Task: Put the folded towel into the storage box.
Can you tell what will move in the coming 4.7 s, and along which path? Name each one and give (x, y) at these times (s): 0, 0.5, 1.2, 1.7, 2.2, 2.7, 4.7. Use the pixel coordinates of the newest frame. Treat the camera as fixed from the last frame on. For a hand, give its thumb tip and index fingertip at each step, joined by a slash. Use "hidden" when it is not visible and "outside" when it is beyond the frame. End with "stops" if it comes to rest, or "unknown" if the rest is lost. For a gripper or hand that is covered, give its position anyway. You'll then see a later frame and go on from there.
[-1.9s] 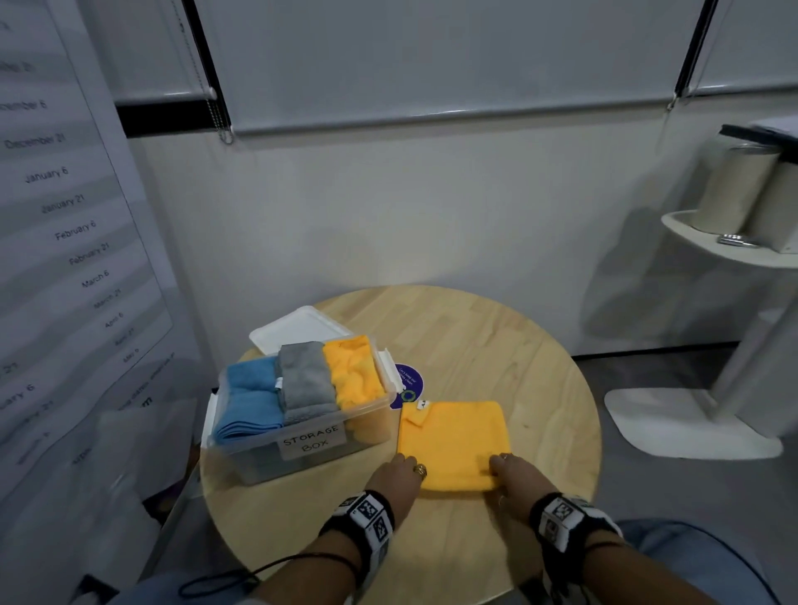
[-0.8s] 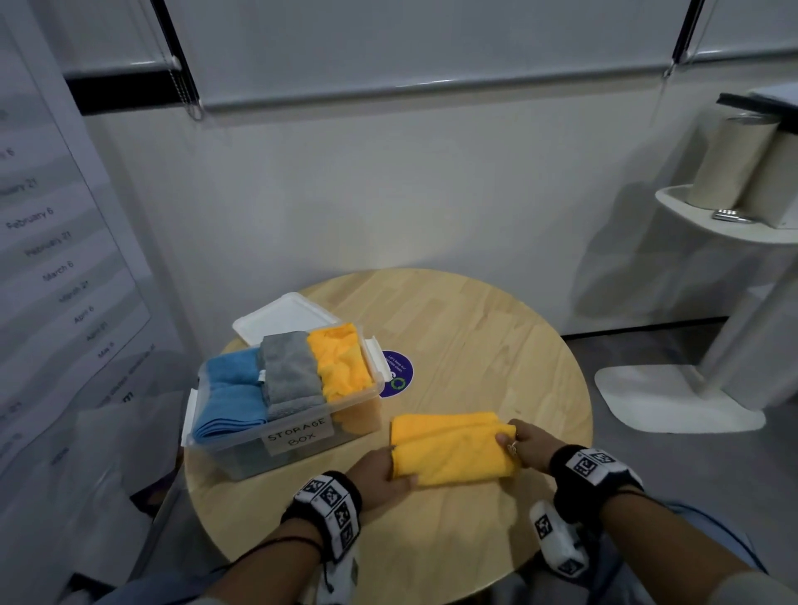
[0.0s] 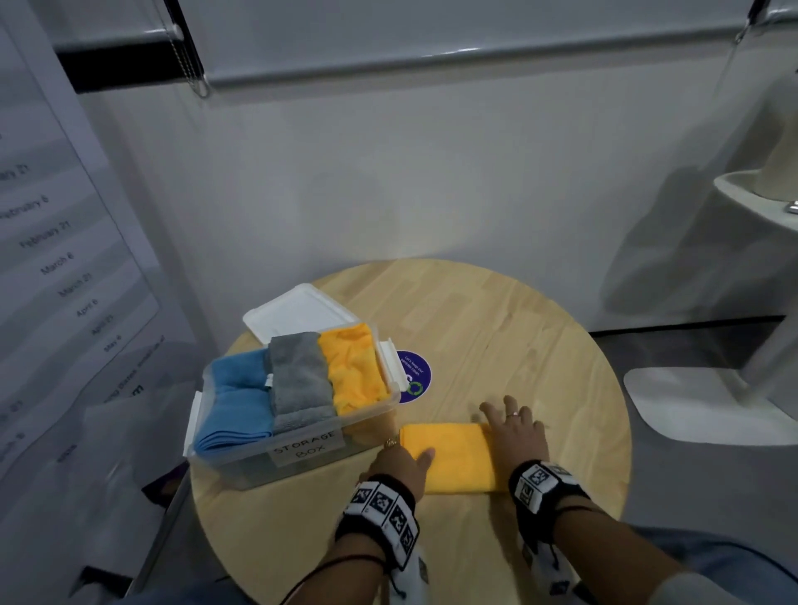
yellow folded towel: (453, 457) (426, 409) (356, 371) (360, 377) stops
left hand: (427, 449)/(397, 456) (394, 368)/(376, 342) (354, 385)/(355, 321) (355, 382)/(347, 342) (360, 389)/(358, 336) (358, 383)/(370, 333) (307, 437)/(310, 355)
right hand: (494, 432)/(486, 404) (430, 417)/(421, 397) (365, 361)/(364, 350) (339, 416)/(368, 412) (345, 414)/(376, 408) (357, 415)/(352, 396) (367, 323)/(371, 320)

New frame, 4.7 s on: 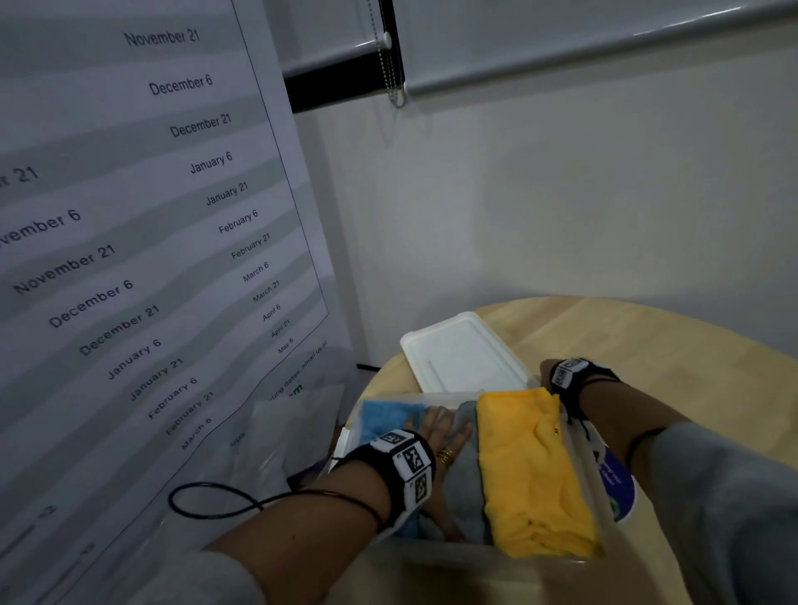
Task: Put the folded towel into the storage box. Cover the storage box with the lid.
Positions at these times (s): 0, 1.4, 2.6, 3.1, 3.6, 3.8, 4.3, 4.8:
white plastic box lid: (465, 359) (457, 479) (453, 454) (450, 459) (451, 473) (449, 475) (451, 468) (478, 504)
left hand: (451, 533)/(468, 420) (396, 537)/(411, 472) (368, 442)/(349, 415) (372, 461)/(318, 478) (376, 486)/(334, 484) (374, 484)/(320, 464) (531, 528)/(531, 441) (525, 504)/(588, 457)
right hand: (542, 385)/(547, 379) (631, 591)/(546, 498) (545, 454)/(530, 413) (547, 461)/(574, 485) (583, 501)/(589, 478) (542, 506)/(572, 482) (541, 511)/(583, 477) (560, 508)/(576, 467)

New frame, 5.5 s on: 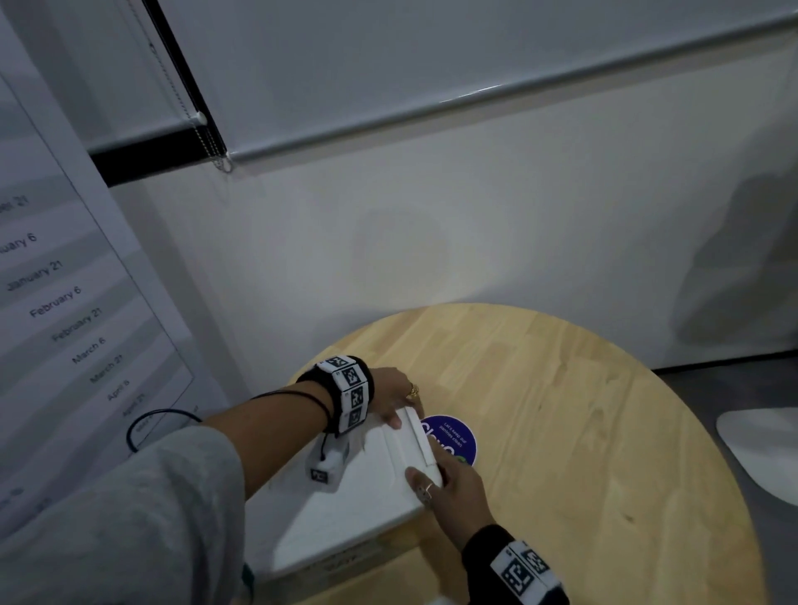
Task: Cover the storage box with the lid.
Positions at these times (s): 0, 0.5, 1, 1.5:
white plastic box lid: (343, 486) (332, 483) (315, 488) (335, 512)
left hand: (396, 429)/(420, 409) (383, 429)/(379, 377) (251, 541)/(229, 548) (255, 537)/(241, 536)
right hand: (410, 473)/(412, 438) (415, 473)/(401, 438) (264, 505)/(243, 490) (251, 501)/(246, 484)

